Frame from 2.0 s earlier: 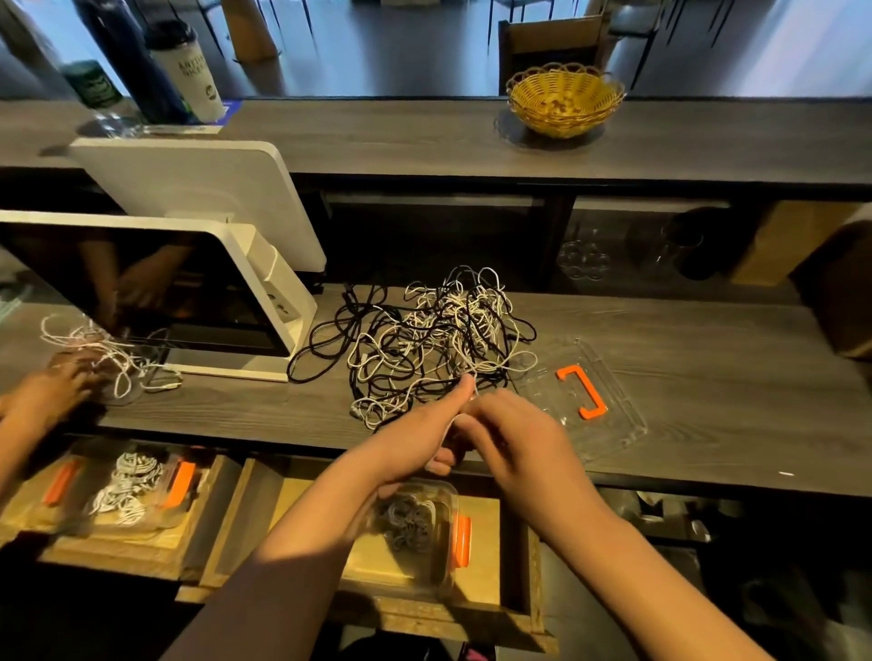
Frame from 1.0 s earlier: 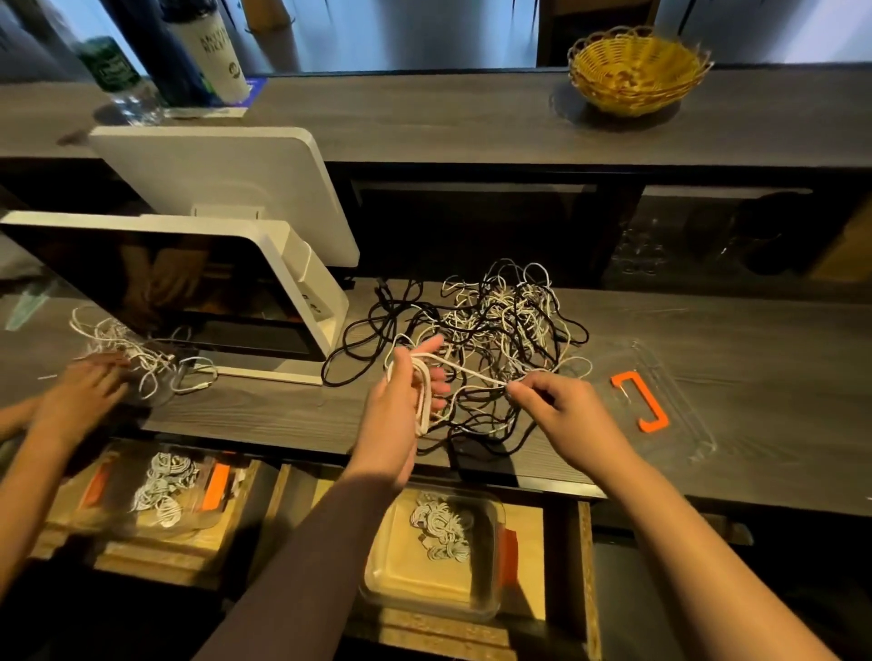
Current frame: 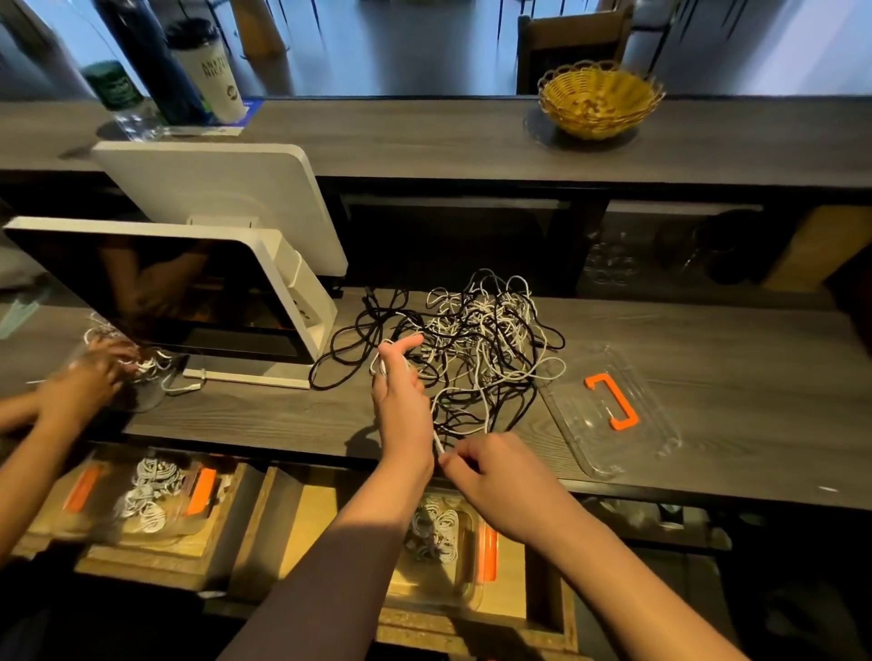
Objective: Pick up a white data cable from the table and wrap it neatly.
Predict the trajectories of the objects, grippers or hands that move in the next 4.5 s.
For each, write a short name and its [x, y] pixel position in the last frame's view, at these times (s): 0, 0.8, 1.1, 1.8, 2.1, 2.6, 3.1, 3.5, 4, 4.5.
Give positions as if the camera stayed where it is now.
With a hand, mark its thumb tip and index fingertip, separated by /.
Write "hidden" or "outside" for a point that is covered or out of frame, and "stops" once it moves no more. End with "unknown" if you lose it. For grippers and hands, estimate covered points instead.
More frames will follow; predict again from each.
white data cable: [425, 402] [444, 443] [455, 433] [445, 429] [418, 397] [388, 392] [425, 386] [434, 384] [406, 376] [440, 378]
left hand: [385, 339]/[426, 331] [405, 341]/[439, 343] [453, 359]/[487, 395] [476, 412]/[495, 429] [420, 363]/[448, 364] [368, 350]/[404, 361] [422, 361]/[430, 398] [454, 373]/[463, 391] [415, 359]/[419, 382] [427, 350]/[456, 374]
right hand: [437, 453]/[447, 481] [483, 483]/[486, 503] [471, 467]/[464, 479] [455, 381]/[489, 379] [483, 366]/[500, 376] [500, 377]/[501, 389] [494, 371]/[484, 368] [473, 412]/[454, 391] [504, 388]/[508, 394] [536, 401]/[524, 377]

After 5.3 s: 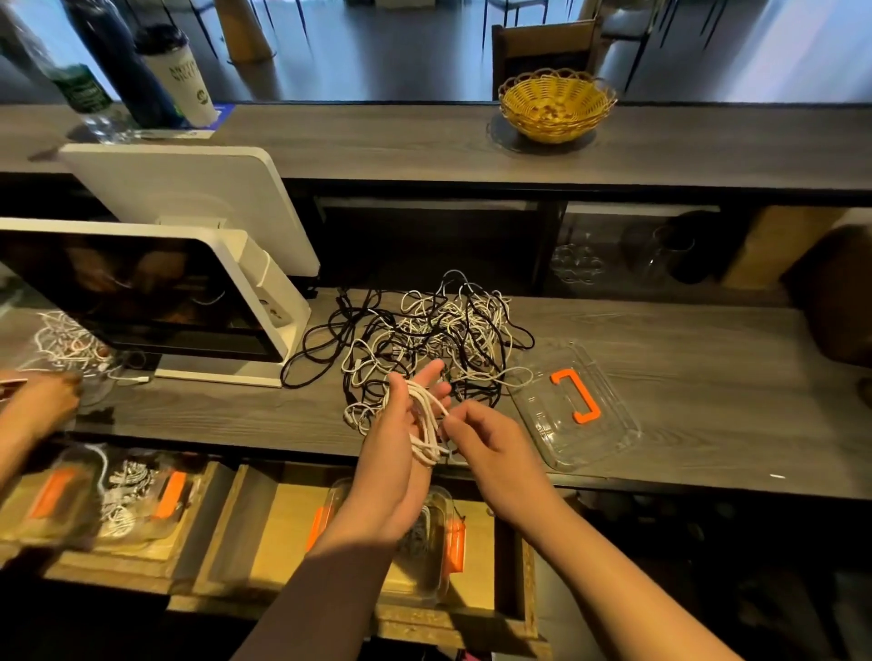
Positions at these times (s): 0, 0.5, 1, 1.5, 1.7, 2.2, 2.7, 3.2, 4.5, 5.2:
white data cable: [425, 420] [398, 411] [348, 367] [376, 409] [368, 431] [379, 428] [377, 390] [331, 364] [368, 409] [420, 389]
left hand: [395, 371]/[445, 360] [357, 362]/[403, 341] [316, 317]/[382, 315] [388, 357]/[409, 433] [388, 375]/[420, 425] [411, 394]/[437, 431] [371, 337]/[418, 338] [305, 312]/[363, 304] [388, 404]/[404, 440] [416, 343]/[480, 357]
right hand: [442, 418]/[435, 436] [438, 420]/[436, 444] [376, 437]/[367, 461] [370, 420]/[355, 433] [372, 400]/[378, 417] [414, 377]/[418, 388] [440, 378]/[442, 411] [373, 419]/[377, 452] [400, 394]/[418, 419] [389, 420]/[388, 418]

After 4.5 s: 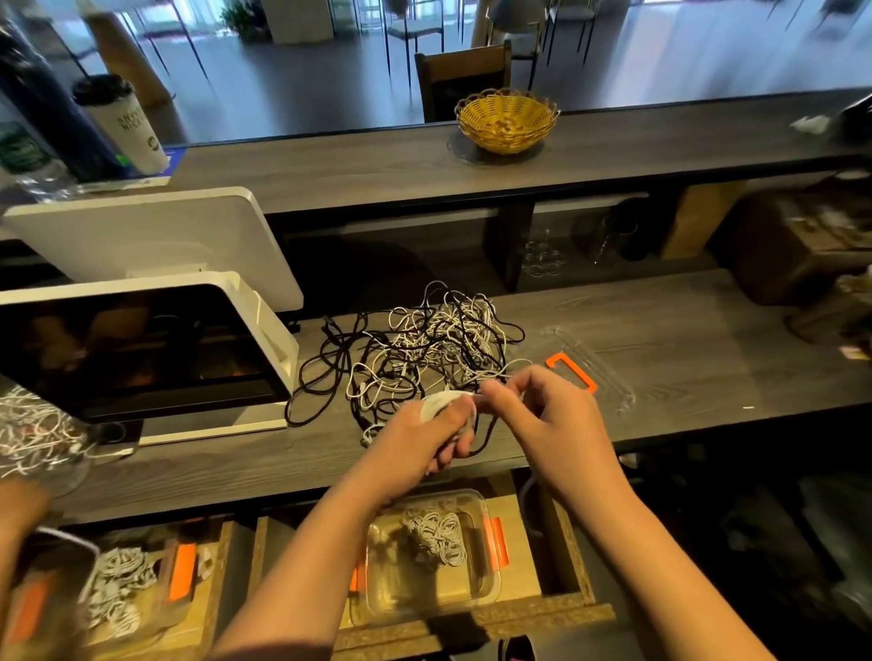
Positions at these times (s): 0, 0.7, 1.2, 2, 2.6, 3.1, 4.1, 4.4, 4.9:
white data cable: [448, 409] [506, 376] [516, 384] [536, 411] [484, 369] [489, 393] [518, 394] [521, 391] [514, 413]
left hand: [473, 399]/[479, 433] [498, 335]/[552, 338] [518, 340]/[523, 337] [539, 356]/[518, 406] [447, 331]/[464, 383] [471, 359]/[478, 408] [514, 372]/[525, 425] [512, 393]/[528, 418] [521, 416]/[520, 416]
right hand: [482, 387]/[498, 407] [484, 410]/[478, 410] [491, 422]/[509, 437] [547, 381]/[539, 395] [517, 415]/[497, 412] [502, 403]/[498, 407] [528, 415]/[539, 434] [532, 426]/[556, 452] [541, 423]/[537, 427]

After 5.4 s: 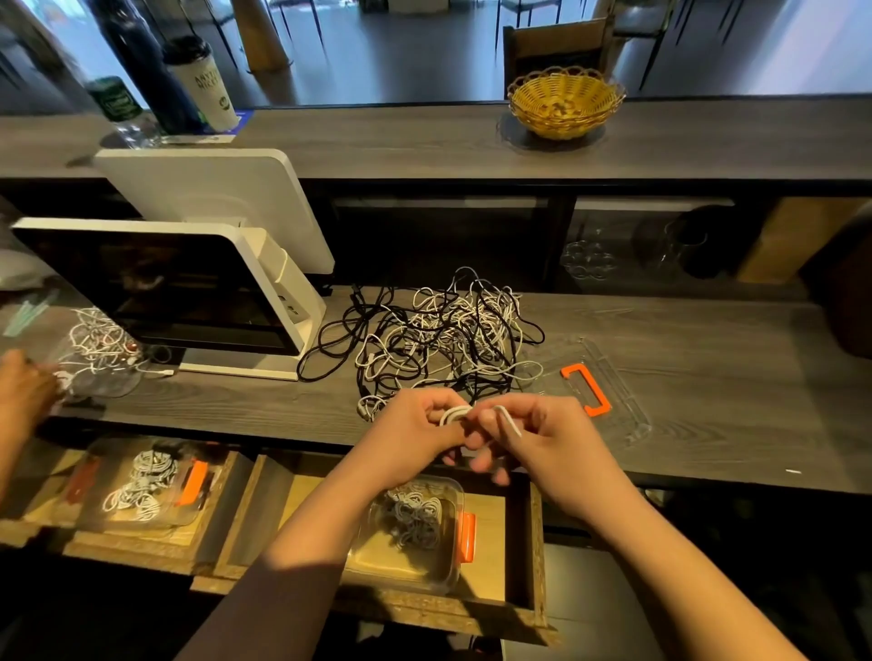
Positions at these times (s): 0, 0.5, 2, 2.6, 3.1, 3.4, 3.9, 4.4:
white data cable: [466, 416] [491, 425] [482, 414] [492, 420] [491, 425] [491, 424] [474, 404] [457, 415]
left hand: [469, 432]/[480, 425] [491, 436]/[506, 420] [464, 414]/[468, 392] [472, 426]/[485, 409] [472, 416]/[466, 440] [476, 418]/[485, 449] [452, 393]/[463, 420] [428, 393]/[424, 429]
right hand: [485, 415]/[466, 417] [506, 384]/[484, 383] [473, 427]/[476, 378] [492, 436]/[478, 403] [487, 438]/[478, 415] [485, 438]/[477, 403] [500, 409]/[479, 403] [473, 421]/[467, 413]

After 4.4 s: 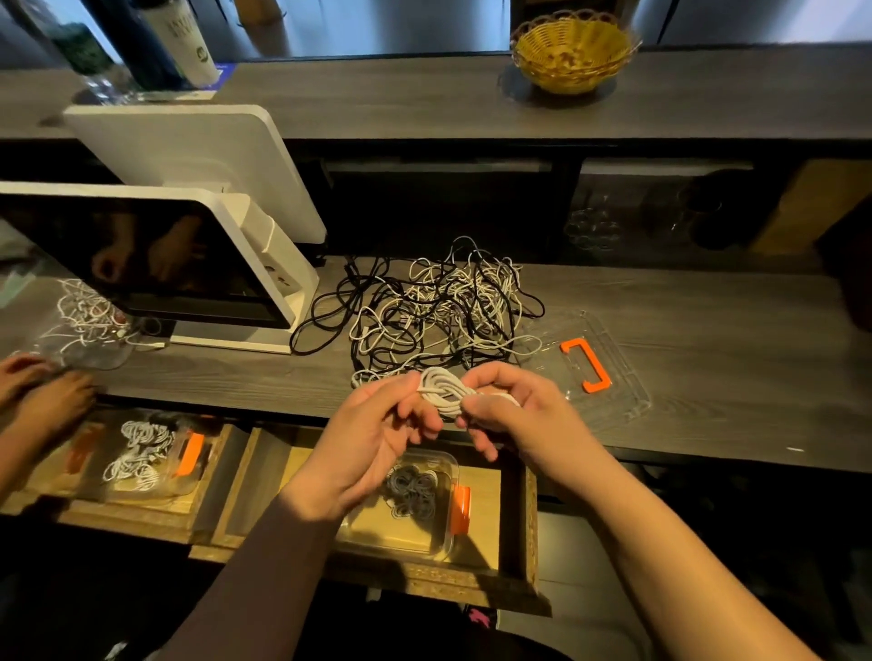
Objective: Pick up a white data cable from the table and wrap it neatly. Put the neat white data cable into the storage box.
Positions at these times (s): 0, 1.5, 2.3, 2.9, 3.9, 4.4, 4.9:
white data cable: [450, 393] [410, 493] stops
white data cable: hidden [368, 384] [371, 370] [352, 298] [334, 274] [368, 311] [430, 335]
left hand: [414, 373]/[408, 411] [366, 429]/[363, 424] [350, 364]/[355, 368] [316, 316]/[312, 318] [289, 300]/[311, 304] [341, 309]/[340, 340] [368, 338]/[352, 365]
right hand: [460, 402]/[455, 394] [388, 419]/[395, 420] [387, 365]/[388, 364] [389, 278]/[408, 290] [352, 212]/[359, 222] [384, 310]/[401, 316] [500, 330]/[504, 330]

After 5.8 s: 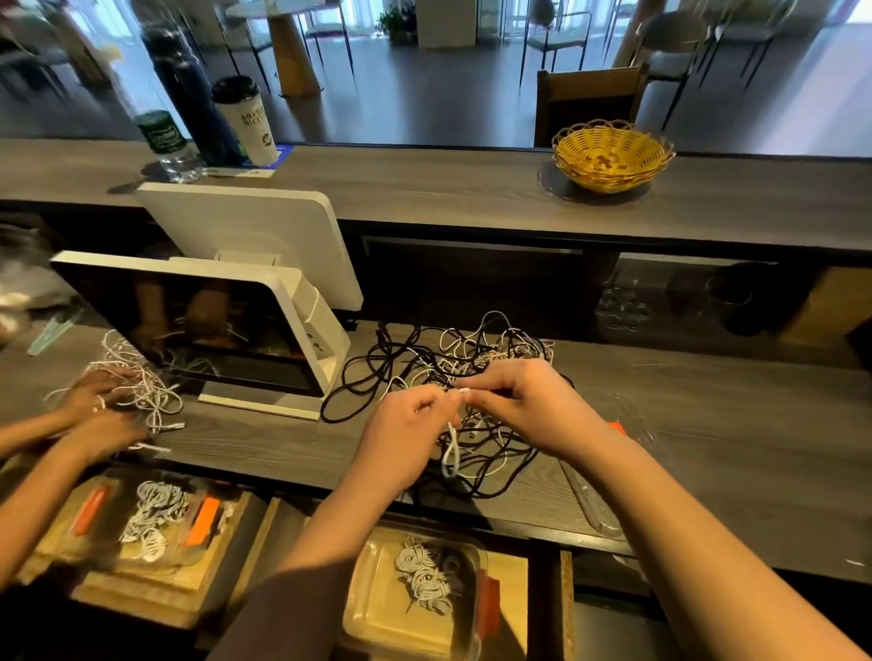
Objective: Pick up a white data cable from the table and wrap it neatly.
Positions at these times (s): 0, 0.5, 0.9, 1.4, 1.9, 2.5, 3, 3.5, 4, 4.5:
white data cable: [451, 433] [436, 391] [422, 373] [451, 385] [449, 389] [443, 389] [408, 390] [408, 387] [402, 376] [401, 344]
left hand: [462, 387]/[463, 423] [415, 364]/[406, 400] [393, 364]/[397, 393] [409, 391]/[428, 399] [429, 357]/[421, 412] [394, 384]/[391, 439] [370, 356]/[376, 391] [421, 372]/[409, 401] [387, 373]/[383, 415] [383, 373]/[392, 406]
right hand: [463, 393]/[451, 381] [494, 392]/[498, 403] [533, 322]/[524, 314] [518, 313]/[503, 297] [492, 385]/[482, 382] [531, 281]/[514, 274] [470, 341]/[447, 316] [444, 371]/[440, 365] [497, 336]/[489, 332] [496, 210]/[489, 192]

